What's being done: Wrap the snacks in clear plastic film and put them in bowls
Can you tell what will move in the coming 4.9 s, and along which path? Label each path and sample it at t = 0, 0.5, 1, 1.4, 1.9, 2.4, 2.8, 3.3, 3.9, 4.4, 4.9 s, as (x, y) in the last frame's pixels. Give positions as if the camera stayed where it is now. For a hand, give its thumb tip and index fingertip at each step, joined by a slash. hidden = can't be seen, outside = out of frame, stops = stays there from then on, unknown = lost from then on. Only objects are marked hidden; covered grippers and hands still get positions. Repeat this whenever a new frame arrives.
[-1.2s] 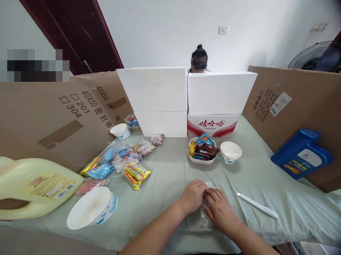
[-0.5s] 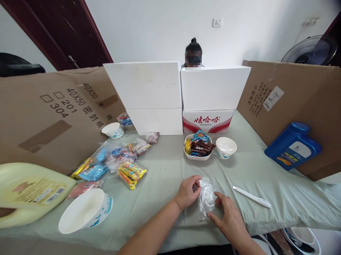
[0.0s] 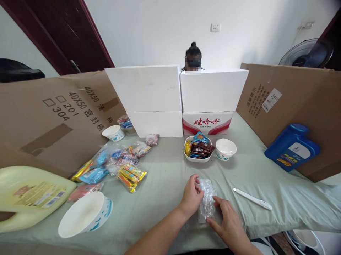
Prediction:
clear plastic film: (206, 200) (206, 205) (207, 207) (208, 209) (208, 211) (211, 209) (208, 199) (207, 194) (208, 195) (195, 190) hidden
left hand: (202, 193)/(200, 178) (207, 194)/(202, 182) (204, 194)/(206, 182) (205, 195)/(207, 184) (210, 207)/(216, 206) (206, 203)/(215, 199) (202, 201)/(212, 184) (204, 198)/(209, 188) (201, 199)/(206, 192) (195, 189)/(199, 186) (197, 192)/(201, 190)
right hand: (210, 217)/(213, 198) (211, 204)/(219, 185) (210, 219)/(215, 192) (213, 242)/(204, 227) (214, 246)/(206, 230) (215, 231)/(204, 223) (212, 196)/(207, 196) (210, 188)/(208, 185) (212, 194)/(209, 184) (205, 230)/(200, 208) (224, 144)/(224, 145)

